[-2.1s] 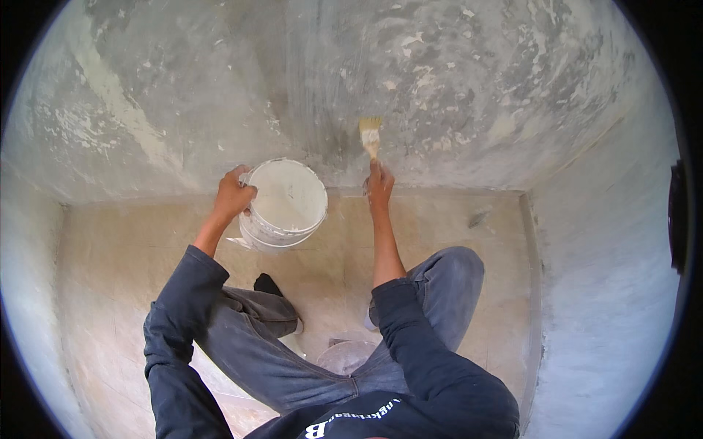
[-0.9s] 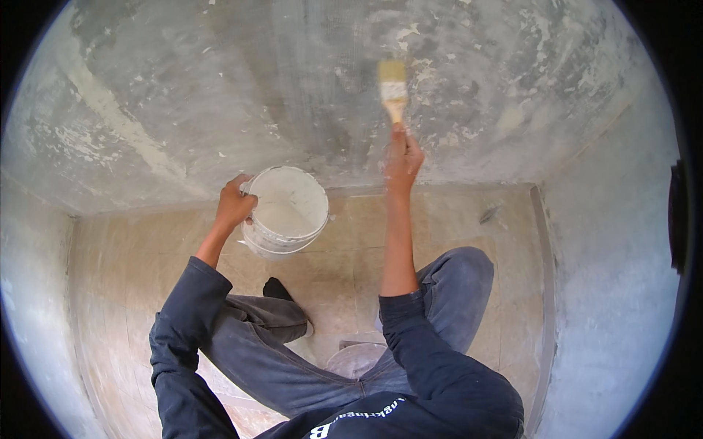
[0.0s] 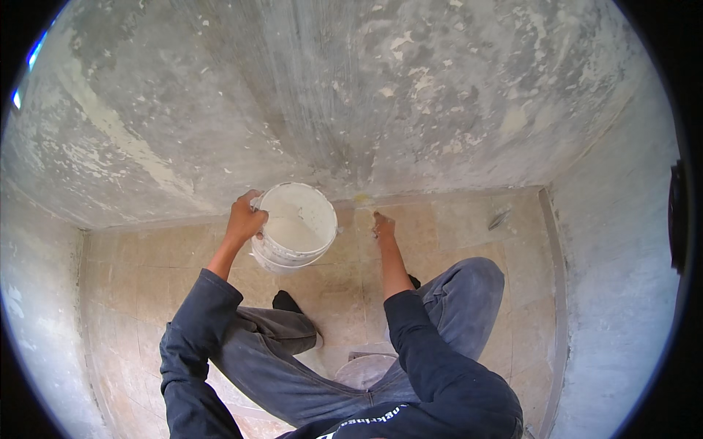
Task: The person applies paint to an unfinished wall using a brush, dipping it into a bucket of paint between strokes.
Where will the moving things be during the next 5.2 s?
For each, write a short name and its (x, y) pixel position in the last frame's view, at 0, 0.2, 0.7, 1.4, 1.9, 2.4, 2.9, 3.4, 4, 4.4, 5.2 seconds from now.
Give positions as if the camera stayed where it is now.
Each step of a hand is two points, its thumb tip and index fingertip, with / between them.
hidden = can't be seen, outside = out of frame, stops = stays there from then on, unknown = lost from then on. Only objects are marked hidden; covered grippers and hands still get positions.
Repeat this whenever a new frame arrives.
white plastic paint bucket: (294, 224) (292, 225) (298, 224) (306, 220) (299, 224) (297, 229) (305, 228) (298, 232) (311, 230) (349, 225) (351, 226)
wooden-handled paintbrush: (368, 207) (382, 189) (395, 142) (399, 191) (414, 131) (392, 214) (400, 169) (394, 169) (399, 192) (431, 135) (400, 211)
left hand: (262, 215)/(265, 197) (261, 215)/(263, 196) (265, 215)/(267, 196) (268, 213)/(271, 192) (265, 215)/(269, 196) (266, 218)/(268, 198) (271, 217)/(275, 198) (266, 222)/(270, 202) (279, 218)/(285, 200) (315, 209)/(320, 190) (323, 211)/(325, 191)
right hand: (375, 208)/(374, 217) (385, 187)/(383, 198) (399, 164)/(392, 171) (395, 194)/(394, 205) (415, 154)/(405, 164) (396, 217)/(394, 223) (403, 175)/(399, 188) (395, 186)/(392, 190) (403, 198)/(398, 205) (434, 156)/(425, 168) (401, 216)/(403, 219)

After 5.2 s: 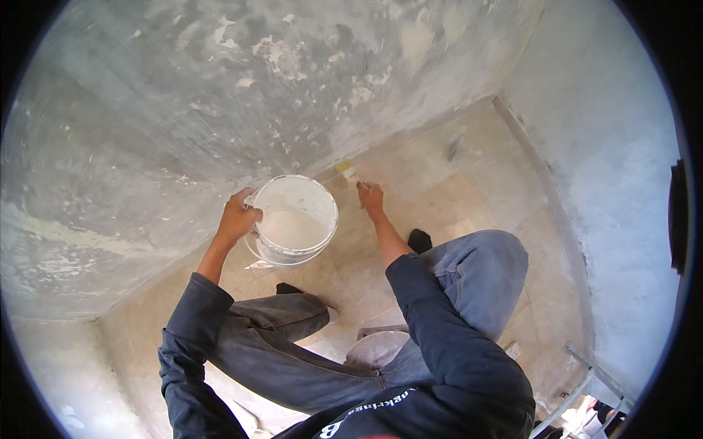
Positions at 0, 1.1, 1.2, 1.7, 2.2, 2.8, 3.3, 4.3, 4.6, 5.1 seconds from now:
wooden-handled paintbrush: (351, 177) (361, 162) (361, 167) (352, 126) (368, 138) (352, 141) (359, 114) (379, 111) (374, 120) (382, 151)
left hand: (258, 217)/(257, 194) (260, 213)/(260, 190) (261, 214)/(261, 192) (265, 212)/(267, 191) (264, 209)/(267, 188) (264, 209)/(266, 187) (263, 210)/(266, 189) (269, 204)/(267, 182) stops
right hand: (354, 181)/(359, 183) (364, 169)/(369, 172) (365, 174)/(370, 175) (359, 133)/(360, 144) (371, 151)/(373, 158) (356, 147)/(359, 155) (367, 131)/(365, 139) (385, 128)/(378, 133) (382, 133)/(382, 136) (384, 153)/(389, 157)

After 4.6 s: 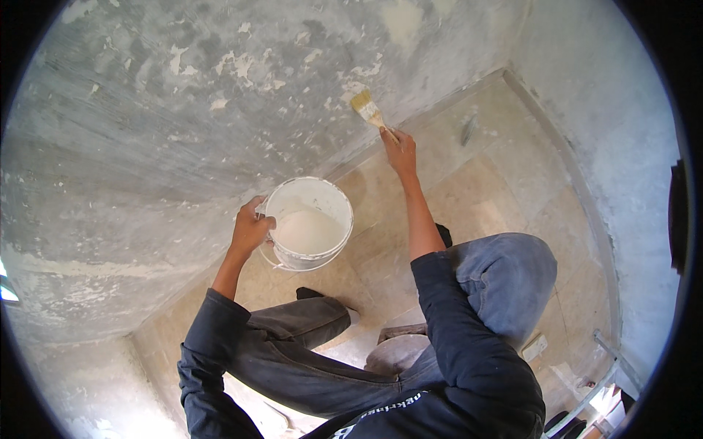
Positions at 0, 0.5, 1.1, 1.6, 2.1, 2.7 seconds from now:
white plastic paint bucket: (309, 222) (307, 222) (306, 216) (285, 216) (280, 211) (296, 236)
wooden-handled paintbrush: (372, 115) (387, 145) (361, 65) (372, 143) outside (314, 249)
left hand: (272, 224)/(271, 200) (271, 223)/(271, 201) (269, 219)/(267, 193) (251, 214)/(250, 190) (243, 212)/(238, 189) (256, 232)/(255, 205)
right hand: (382, 129)/(384, 130) (390, 147)/(396, 150) (375, 90)/(378, 114) (377, 144)/(384, 152) outside/(340, 13) (319, 226)/(325, 214)

